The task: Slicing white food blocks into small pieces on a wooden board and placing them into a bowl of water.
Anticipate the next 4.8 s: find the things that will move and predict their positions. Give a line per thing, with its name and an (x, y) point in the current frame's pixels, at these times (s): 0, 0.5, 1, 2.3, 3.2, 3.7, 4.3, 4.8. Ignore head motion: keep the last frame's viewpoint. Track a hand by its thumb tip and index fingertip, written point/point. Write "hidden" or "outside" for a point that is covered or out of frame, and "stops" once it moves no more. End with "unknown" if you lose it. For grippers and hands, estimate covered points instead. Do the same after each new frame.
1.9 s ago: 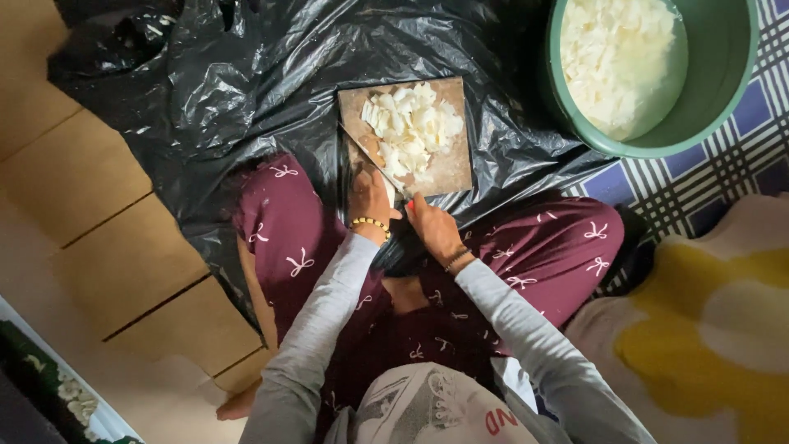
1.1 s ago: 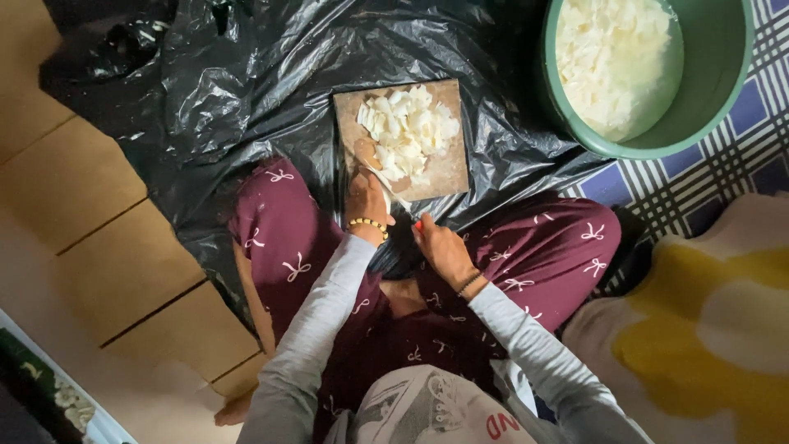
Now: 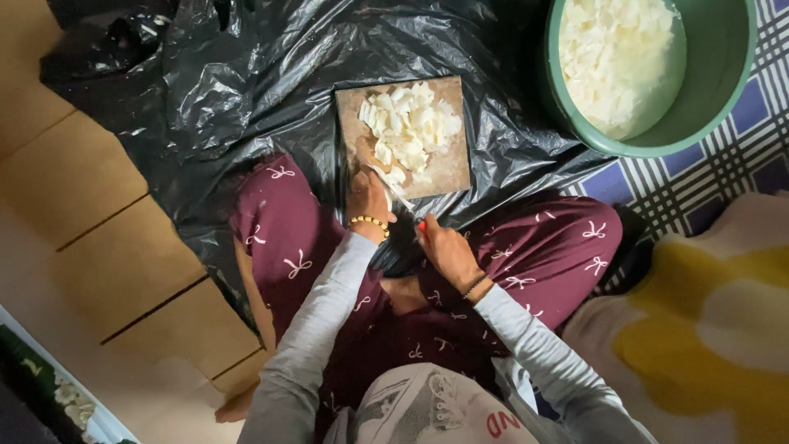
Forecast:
knife with red handle: (401, 199) (385, 201) (381, 193) (404, 166) (426, 165) (454, 173) (460, 126) (430, 143)
white food block: (383, 192) (375, 201) (376, 197) (378, 187) (370, 180) stops
left hand: (395, 218)/(364, 166) (381, 221)/(360, 179) (381, 221)/(360, 174) (388, 218)/(362, 170) (424, 152)/(417, 146) (385, 127)/(385, 128) (403, 172)/(365, 102) (405, 172)/(384, 101)
right hand: (420, 235)/(427, 225) (402, 238)/(409, 235) (397, 228)/(406, 222) (428, 194)/(439, 190) (442, 195)/(458, 180) (474, 211)/(493, 196) (475, 152)/(474, 144) (453, 160)/(446, 157)

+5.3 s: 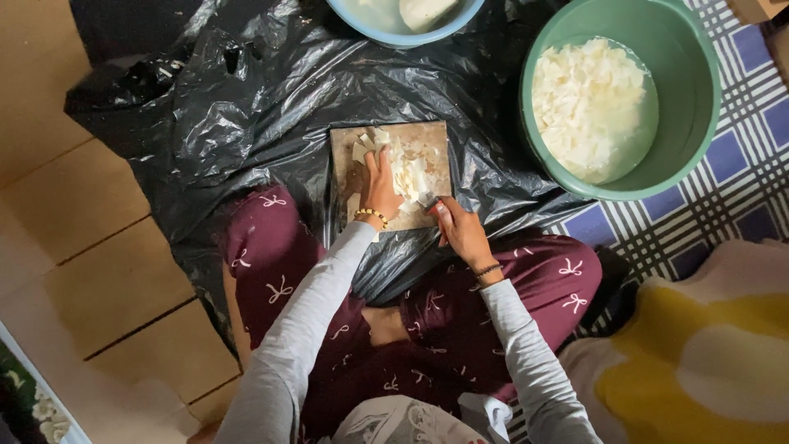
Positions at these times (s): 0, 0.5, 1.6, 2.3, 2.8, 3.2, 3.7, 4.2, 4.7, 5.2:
knife with red handle: (419, 187) (428, 187) (665, 142) (682, 132) (703, 130) (689, 148) (664, 167) (648, 200) (624, 213) (620, 209)
large pile of white slices: (407, 173) (412, 168) (633, 115) (595, 122) hidden hidden hidden hidden hidden hidden
left hand: (400, 195)/(387, 147) (399, 189)/(388, 140) (597, 133)/(630, 67) (599, 111)/(623, 94) (603, 96)/(622, 83) (619, 79)/(661, 66) (605, 83)/(599, 87) (533, 79)/(547, 58) (433, 144)/(431, 141) (452, 137)/(446, 137)
right hand: (438, 208)/(434, 199) (444, 205)/(438, 199) (681, 178)/(656, 176) (681, 165)/(674, 167) (693, 171)/(690, 161) (678, 191)/(673, 179) (658, 211)/(651, 200) (634, 245)/(628, 233) (616, 262)/(606, 247) (606, 262)/(600, 247)

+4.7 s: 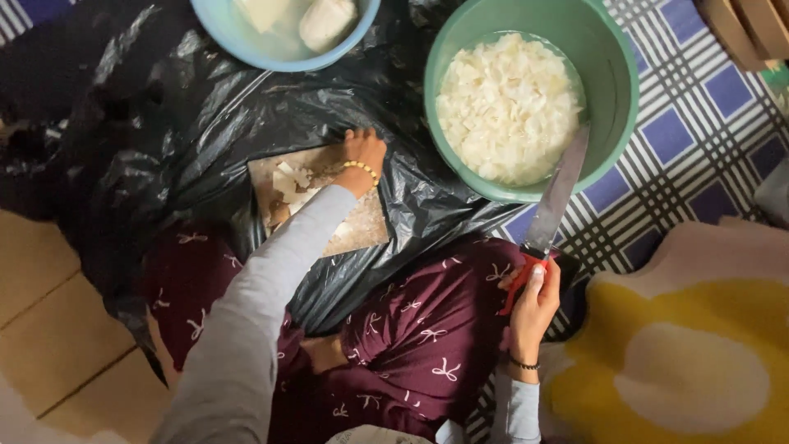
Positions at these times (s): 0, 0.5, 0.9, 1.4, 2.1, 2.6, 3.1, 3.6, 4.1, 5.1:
knife with red handle: (549, 216) (542, 213) (532, 215) (531, 213) (549, 227) (547, 232) (551, 227) (555, 226) (418, 222) (344, 224)
small bunch of white slices: (292, 185) (292, 185) (292, 185) (292, 185) (292, 185) (292, 185) (292, 185) (292, 185) (292, 185) (328, 192)
small white food scrap: hidden (436, 123) (436, 123) (452, 109) (487, 81) (521, 108) hidden hidden hidden hidden
left hand: (375, 153)/(374, 151) (395, 144)/(391, 144) (421, 130)/(416, 119) (424, 104)/(427, 106) (479, 84)/(483, 73) (516, 118)/(521, 95) (540, 145)/(546, 116) (506, 132)/(571, 103) (289, 231)/(290, 208) (331, 203)/(327, 170)
right hand: (544, 268)/(536, 252) (532, 270)/(527, 253) (526, 266)/(518, 255) (526, 266)/(515, 256) (532, 280)/(527, 264) (534, 281)/(525, 265) (535, 276)/(529, 259) (539, 274)/(534, 256) (415, 267)/(428, 246) (359, 254)/(353, 246)

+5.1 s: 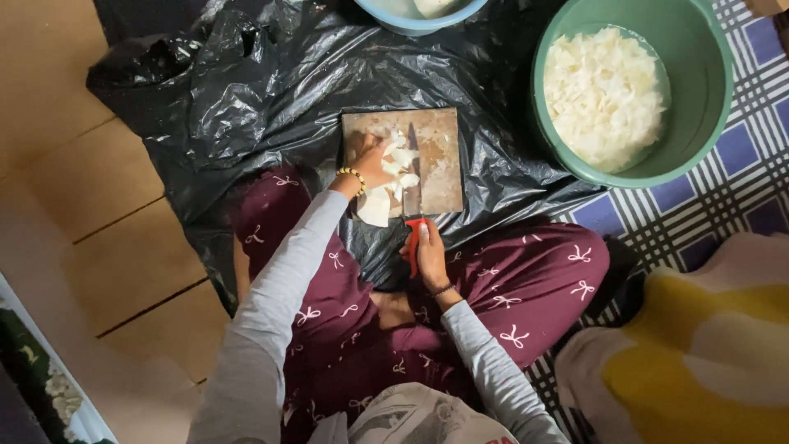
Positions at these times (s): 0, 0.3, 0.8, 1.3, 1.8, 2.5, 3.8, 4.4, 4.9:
knife with red handle: (413, 195) (402, 191) (409, 192) (588, 149) (668, 156) (572, 167) (422, 185) (412, 186) (410, 172)
white food block: (374, 206) (374, 206) (374, 206) (374, 206) (374, 206) (374, 206) (399, 184) stops
small bunch of white slices: (398, 163) (395, 163) (401, 163) (586, 104) (623, 122) hidden hidden hidden hidden
left hand: (395, 175)/(395, 142) (394, 195)/(384, 141) (402, 188)/(394, 148) (573, 140)/(596, 87) (598, 123)/(621, 110) (415, 126)/(420, 111) (404, 202)/(403, 171) (406, 196)/(400, 171) (407, 193)/(402, 167)
right hand: (426, 226)/(418, 218) (420, 217)/(411, 210) (424, 220)/(419, 212) (593, 195)/(580, 182) (665, 203)/(671, 191) (586, 209)/(569, 202) (440, 218)/(449, 215) (430, 219)/(440, 218) (424, 200)/(434, 200)

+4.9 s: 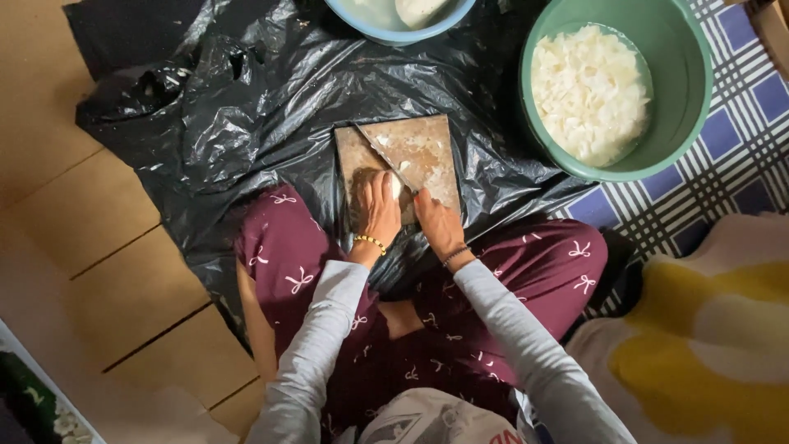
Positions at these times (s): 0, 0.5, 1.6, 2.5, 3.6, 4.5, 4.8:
knife with red handle: (399, 176) (402, 188) (402, 178) (411, 206) (408, 193) (409, 208) (398, 178)
right hand: (415, 203)/(424, 202) (423, 222)/(430, 220) (419, 207)/(426, 205) (430, 243)/(438, 238) (425, 226)/(432, 222) (425, 243)/(433, 240) (414, 209)/(421, 214)

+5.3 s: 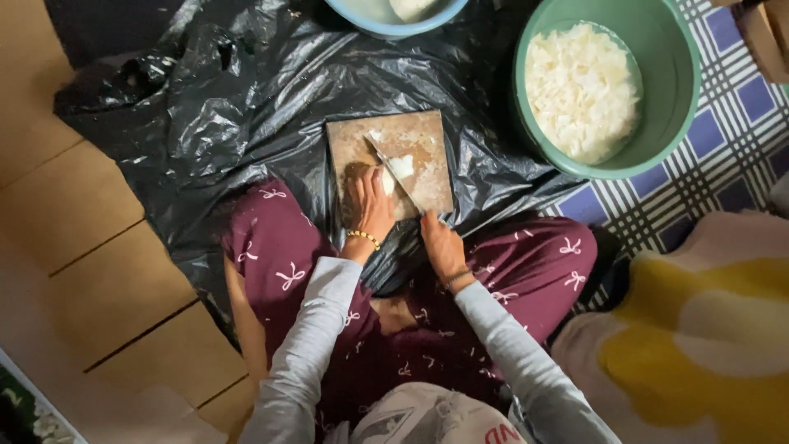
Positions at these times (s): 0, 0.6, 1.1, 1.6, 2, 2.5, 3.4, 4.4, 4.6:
knife with red handle: (404, 189) (406, 205) (394, 186) (399, 183) (406, 201) (395, 188) (400, 195) (412, 187) (414, 193)
left hand: (392, 196)/(381, 165) (388, 196)/(381, 170) (388, 191)/(379, 165) (391, 195)/(381, 166) (390, 196)/(380, 167) (389, 193)/(380, 166) (389, 197)/(380, 169) (380, 200)/(366, 177) (389, 198)/(376, 172)
right hand: (423, 224)/(431, 222) (425, 243)/(432, 238) (410, 219)/(416, 219) (416, 217)/(423, 214) (423, 238)/(430, 234) (412, 222)/(418, 223) (418, 233)/(420, 234) (420, 219)/(428, 222) (419, 224)/(425, 227)

